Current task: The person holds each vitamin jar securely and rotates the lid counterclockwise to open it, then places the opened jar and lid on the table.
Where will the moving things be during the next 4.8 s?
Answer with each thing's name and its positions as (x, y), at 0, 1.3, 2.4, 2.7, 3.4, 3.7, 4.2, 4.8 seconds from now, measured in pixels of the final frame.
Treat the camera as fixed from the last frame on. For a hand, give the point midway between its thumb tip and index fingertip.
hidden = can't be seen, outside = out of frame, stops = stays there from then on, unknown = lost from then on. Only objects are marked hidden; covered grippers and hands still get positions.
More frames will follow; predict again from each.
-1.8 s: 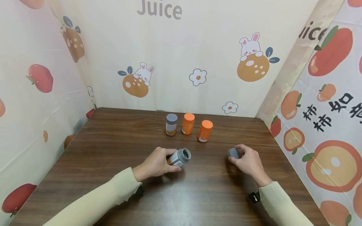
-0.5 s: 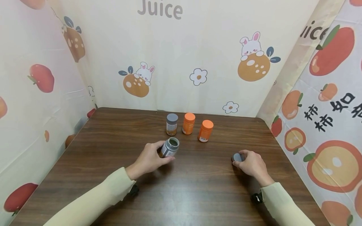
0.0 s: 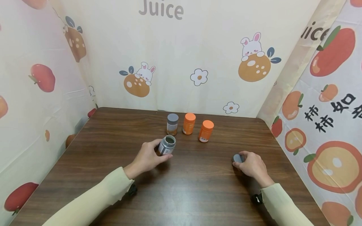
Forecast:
open gray vitamin jar: (166, 146) (151, 138) (138, 133) (136, 133) (133, 134) stops
left hand: (169, 150) (152, 141) (138, 134) (136, 134) (133, 135) (133, 133) (132, 127) (141, 124)
right hand: (238, 160) (231, 156) (229, 160) (229, 160) (229, 161) (229, 160) (229, 158) (230, 156)

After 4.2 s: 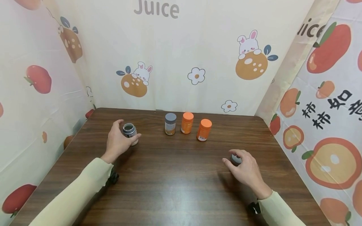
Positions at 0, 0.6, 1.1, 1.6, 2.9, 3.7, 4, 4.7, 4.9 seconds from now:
left hand: (129, 127) (138, 124) (149, 127) (157, 130) (164, 127) (166, 125) (167, 125) stops
right hand: (227, 157) (228, 154) (226, 153) (223, 155) (218, 156) (215, 158) (212, 160) (207, 165) (206, 167)

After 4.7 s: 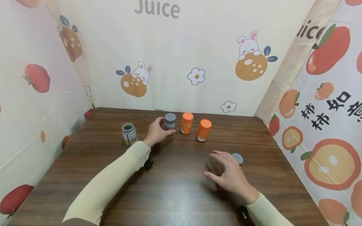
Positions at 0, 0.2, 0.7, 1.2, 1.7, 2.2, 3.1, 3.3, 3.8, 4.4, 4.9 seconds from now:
gray vitamin jar with white label: (170, 126) (170, 126) (170, 126) (170, 125) (170, 125) (169, 125) (169, 126) (168, 127) (170, 130) (172, 132) (174, 137)
gray jar lid: (170, 117) (170, 117) (170, 118) (170, 118) (170, 118) (170, 117) (170, 117) (169, 119) (172, 122) (175, 126) (177, 130)
left hand: (169, 125) (169, 125) (170, 124) (171, 124) (171, 124) (171, 125) (172, 126) (171, 127) (173, 131) (175, 135) (177, 139)

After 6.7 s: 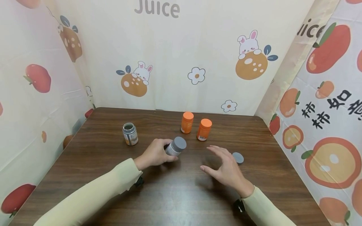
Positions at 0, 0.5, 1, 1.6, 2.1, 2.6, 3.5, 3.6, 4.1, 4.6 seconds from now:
gray vitamin jar with white label: (175, 148) (175, 152) (177, 155) (180, 158) (182, 160) stops
gray jar lid: (179, 144) (181, 148) (183, 151) (187, 155) (189, 158) stops
left hand: (177, 154) (178, 157) (180, 161) (182, 165) (184, 166) stops
right hand: (204, 159) (202, 158) (200, 158) (198, 158) (195, 158) (193, 159) (189, 159) stops

